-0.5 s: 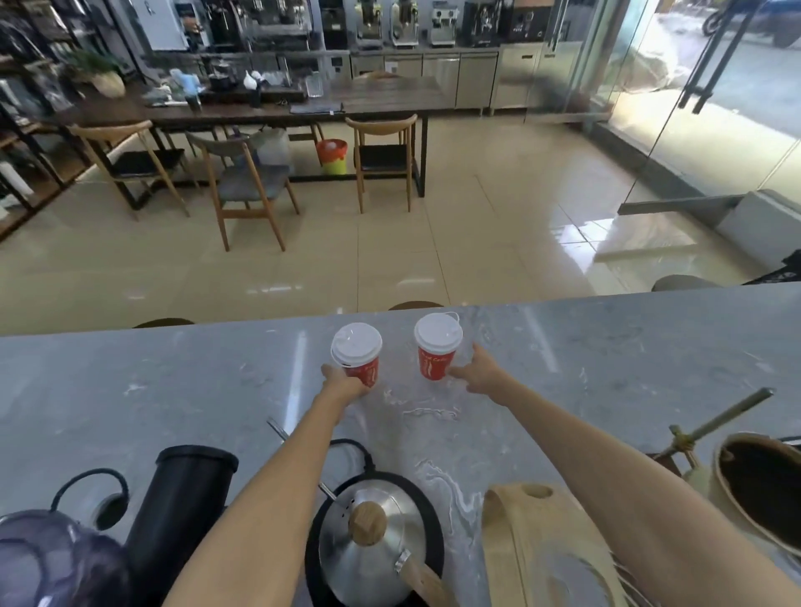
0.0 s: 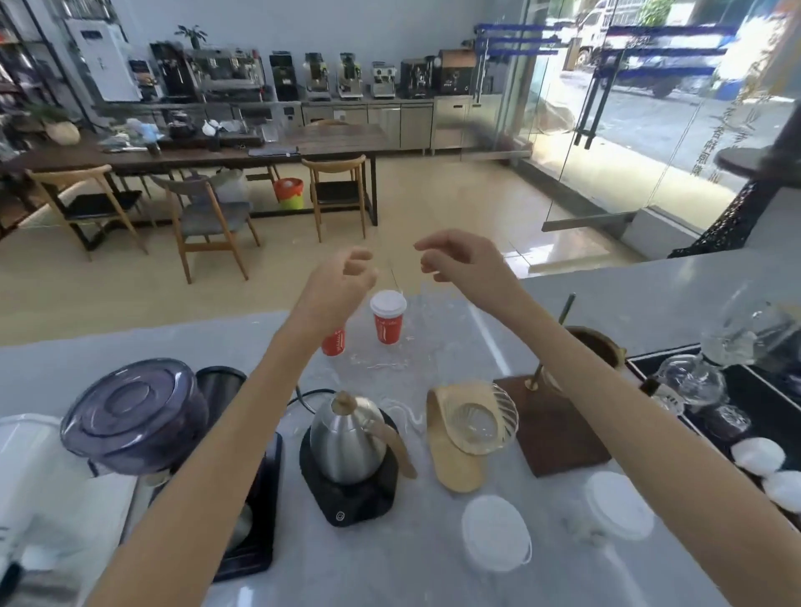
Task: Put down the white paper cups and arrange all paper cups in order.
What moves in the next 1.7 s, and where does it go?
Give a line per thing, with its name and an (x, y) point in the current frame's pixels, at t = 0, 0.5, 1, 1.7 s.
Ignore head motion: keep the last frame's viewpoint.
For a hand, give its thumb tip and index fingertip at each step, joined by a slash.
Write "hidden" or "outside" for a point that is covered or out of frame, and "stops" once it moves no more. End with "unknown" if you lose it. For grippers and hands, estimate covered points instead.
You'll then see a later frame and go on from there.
white paper cup with lid: (496, 536) (496, 536) (506, 536) (524, 230)
white paper cup with lid: (608, 509) (608, 509) (620, 509) (677, 189)
left hand: (374, 269)/(374, 255) (448, 538)/(462, 496) (539, 567)/(507, 498) (557, 225)/(509, 181)
right hand: (432, 256)/(418, 249) (689, 560)/(667, 522) (615, 543)/(618, 472) (712, 169)/(702, 134)

